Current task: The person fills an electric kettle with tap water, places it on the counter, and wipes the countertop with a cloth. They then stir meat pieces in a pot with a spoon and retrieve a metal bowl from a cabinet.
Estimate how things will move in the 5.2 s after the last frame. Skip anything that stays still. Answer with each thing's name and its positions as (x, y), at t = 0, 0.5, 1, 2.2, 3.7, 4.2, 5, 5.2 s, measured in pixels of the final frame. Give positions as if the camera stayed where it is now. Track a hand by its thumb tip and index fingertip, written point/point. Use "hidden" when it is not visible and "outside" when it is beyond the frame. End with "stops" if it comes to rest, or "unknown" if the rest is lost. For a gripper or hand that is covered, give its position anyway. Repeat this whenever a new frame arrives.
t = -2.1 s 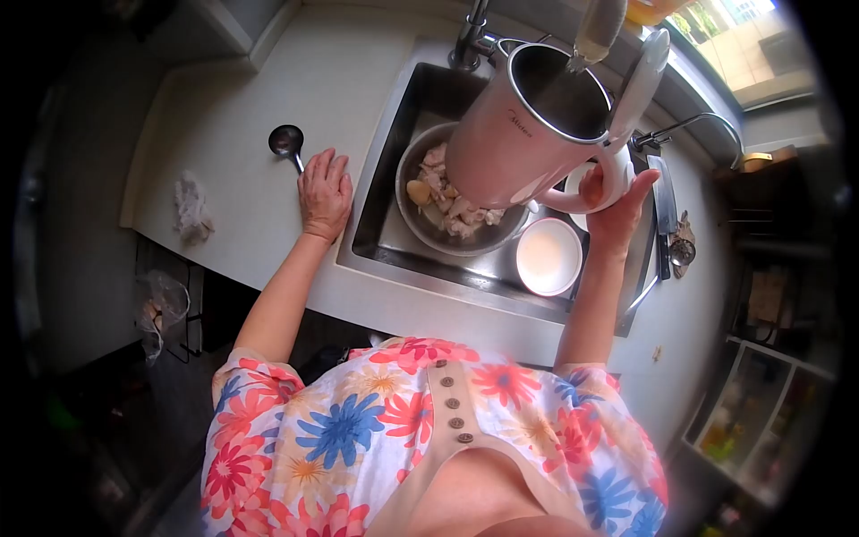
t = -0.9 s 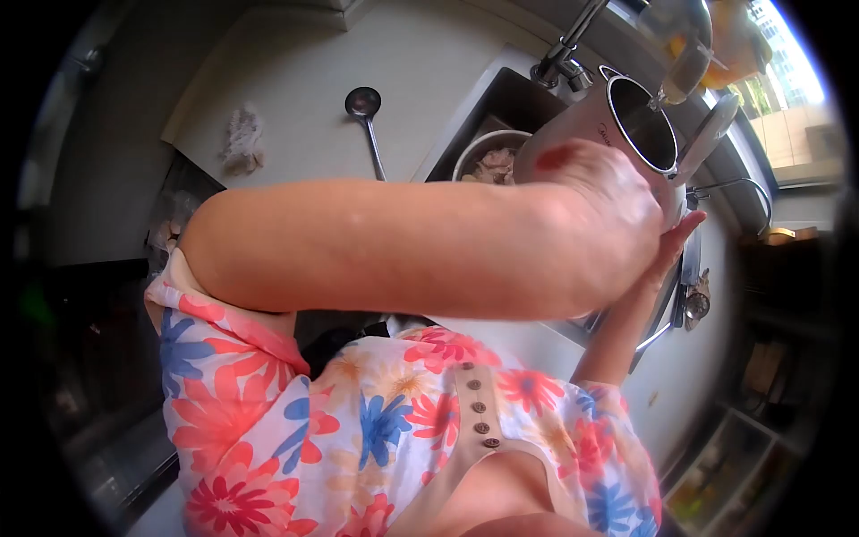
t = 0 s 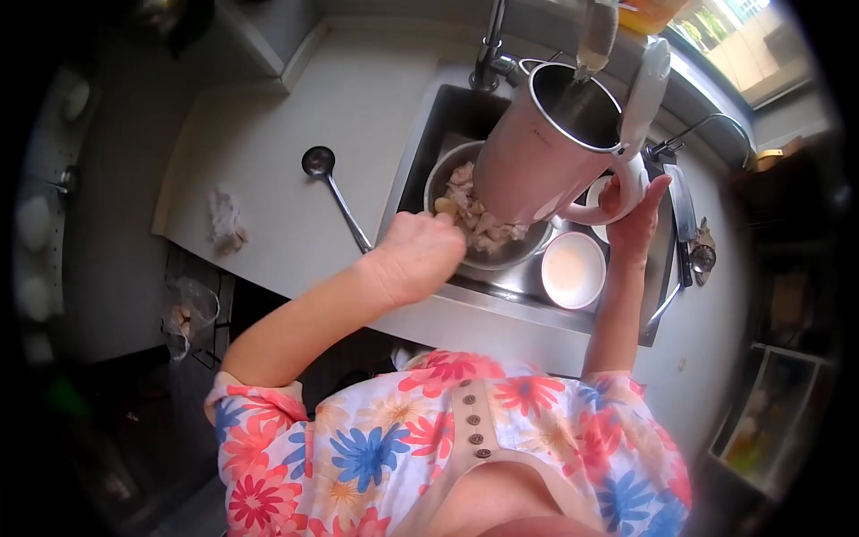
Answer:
pink electric kettle: (550, 148) (550, 156) (540, 161) (539, 158) (539, 155) (539, 149) (550, 151) (552, 150)
left hand: (437, 253)/(444, 244) (441, 230)/(445, 214) (481, 213)/(492, 202) (470, 212)/(483, 197) (471, 210)/(485, 194) (474, 203)/(486, 190) (455, 152)/(472, 147) (488, 86)/(501, 82)

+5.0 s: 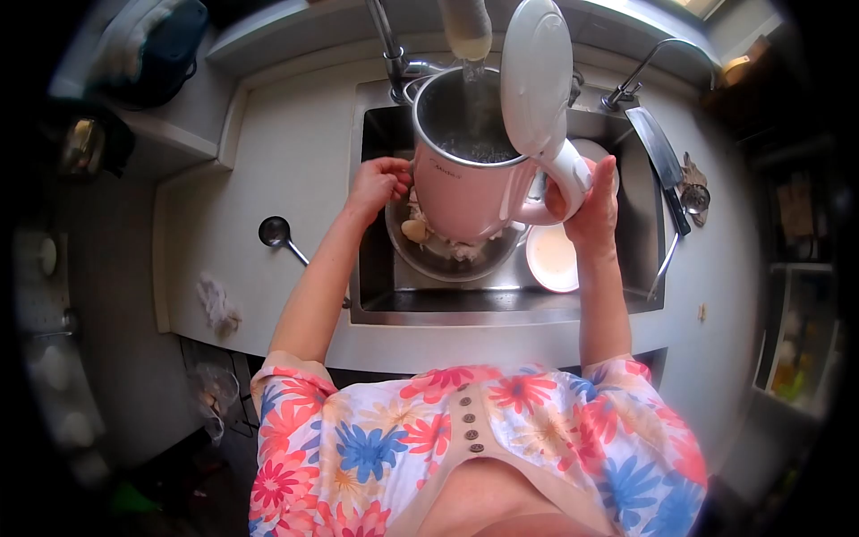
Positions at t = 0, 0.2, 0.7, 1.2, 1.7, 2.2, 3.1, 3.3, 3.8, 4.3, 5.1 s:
pink electric kettle: (472, 161) (474, 160) (475, 159) (479, 160) (481, 165) (497, 188) (531, 290) (503, 304) (399, 403) (380, 408) (383, 398)
white cleaning cloth: (217, 306) (217, 306) (217, 306) (217, 306) (217, 306) (217, 306) (217, 306) (217, 306) (213, 296) (260, 291) (375, 309)
chrome faucet with lever: (401, 66) (401, 66) (397, 48) (398, 49) (410, 72) (402, 65) (402, 65) (402, 65) (402, 65) hidden hidden
left hand: (395, 180)/(411, 167) (402, 102)/(415, 92) (468, 71)/(469, 58) (471, 63)/(470, 44) (439, 46)/(456, 37) (321, 198)/(339, 174) (647, 343)/(646, 261) (527, 388)/(476, 285) (222, 289)/(206, 270) (240, 306)/(245, 289) (361, 309)/(378, 314)
right hand: (618, 156)/(554, 180) (621, 159)/(555, 182) (615, 162)/(551, 181) (618, 165)/(552, 185) (622, 173)/(556, 192) (634, 183)/(569, 199) (685, 264)/(615, 268) (688, 327)/(606, 314) (543, 531)/(457, 494) outside/(425, 507) outside/(423, 505)

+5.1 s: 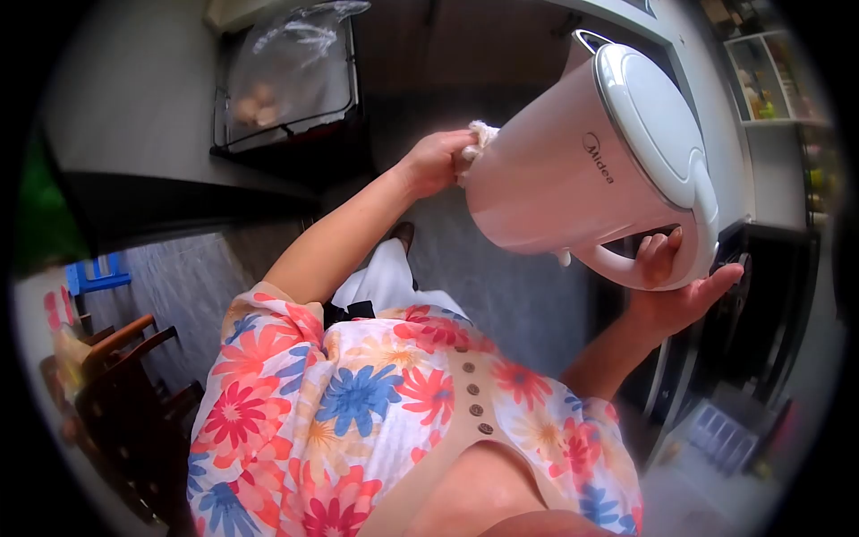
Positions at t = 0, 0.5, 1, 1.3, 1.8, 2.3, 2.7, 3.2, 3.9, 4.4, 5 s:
pink electric kettle: (588, 168) (606, 195) (615, 260) (570, 344) (95, 316) (48, 202) hidden hidden hidden hidden hidden
white cleaning cloth: (475, 145) (481, 177) (462, 203) (403, 274) (162, 279) (82, 127) outside outside outside (153, 14) (134, 47)
left hand: (477, 135)/(494, 140) (488, 160)/(508, 170) (464, 182)/(488, 199) (402, 241)/(433, 261) (129, 253)/(149, 263) (65, 121)/(79, 111) outside outside outside (135, 15)/(139, 10) (119, 39)/(127, 35)
right hand: (742, 275)/(678, 233) (717, 351)/(688, 290) (680, 412)/(691, 391) (639, 505)/(658, 486) (97, 467)/(102, 456) unknown

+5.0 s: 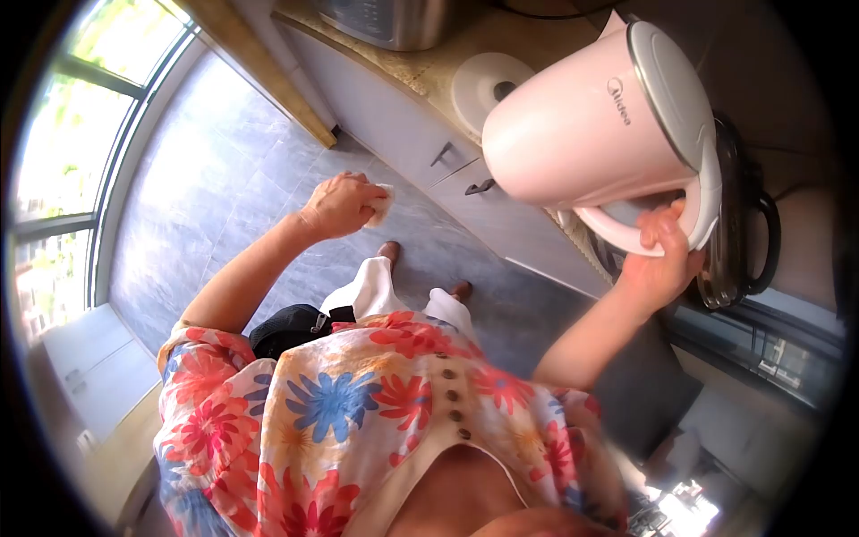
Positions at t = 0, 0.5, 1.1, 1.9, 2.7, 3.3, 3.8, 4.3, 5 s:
pink electric kettle: (597, 121) (559, 66) (545, 65) (547, 90) (547, 90) (547, 90) (547, 90) (547, 90) hidden
white cleaning cloth: (380, 204) (337, 220) (346, 212) (368, 209) (401, 210) (406, 231) (477, 281) (611, 354) (670, 299)
left hand: (367, 211)/(382, 198) (330, 228)/(341, 215) (338, 218)/(347, 206) (358, 214)/(368, 202) (393, 213)/(405, 202) (396, 234)/(407, 224) (474, 280)/(476, 270) (619, 357)/(614, 351) (673, 301)/(670, 293)
right hand: (665, 221)/(680, 198) (635, 118)/(646, 106) (620, 119)/(629, 104) (533, 181)/(551, 145) (544, 203)/(560, 171) (536, 198)/(546, 166) (546, 319)/(547, 300) (642, 347)/(644, 337) (658, 330)/(656, 325)

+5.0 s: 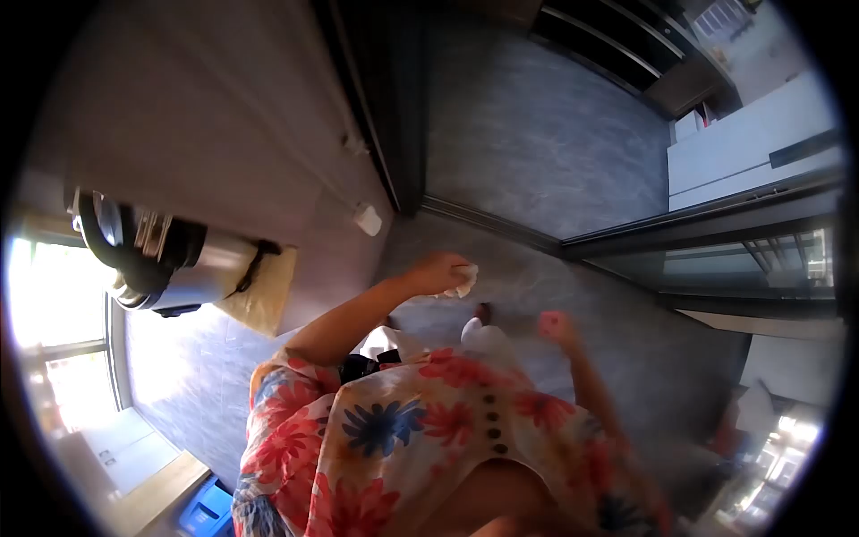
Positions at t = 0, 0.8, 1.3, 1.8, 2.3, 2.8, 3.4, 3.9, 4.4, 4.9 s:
white cleaning cloth: (462, 281) (523, 62) outside outside outside outside outside outside stops
left hand: (463, 283)/(468, 270) (523, 60)/(518, 62) outside outside outside outside outside outside unknown
right hand: (542, 324)/(539, 318) (607, 181)/(604, 182) (582, 45)/(581, 48) outside outside outside outside outside stops

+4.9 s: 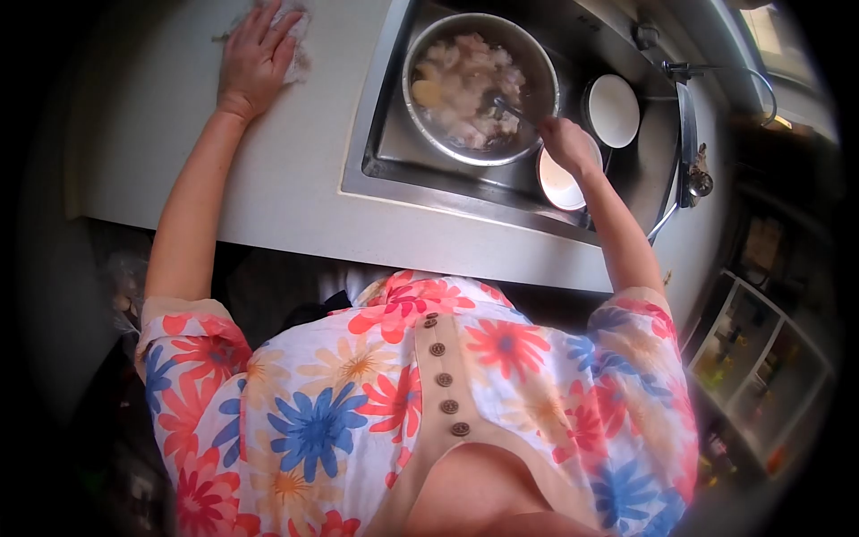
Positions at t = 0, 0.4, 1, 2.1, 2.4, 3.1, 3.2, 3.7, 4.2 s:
metal ladle: (514, 113) (514, 102) (496, 84) (499, 111) (521, 75) (538, 87) (540, 103) (518, 112) (492, 91)
right hand: (540, 128)/(542, 129) (533, 117)/(534, 117) (529, 103)/(526, 102) (523, 123)/(525, 125) (535, 88)/(531, 90) (564, 107)/(560, 111) (557, 115)/(556, 118) (547, 126)/(547, 127) (521, 110)/(520, 109)

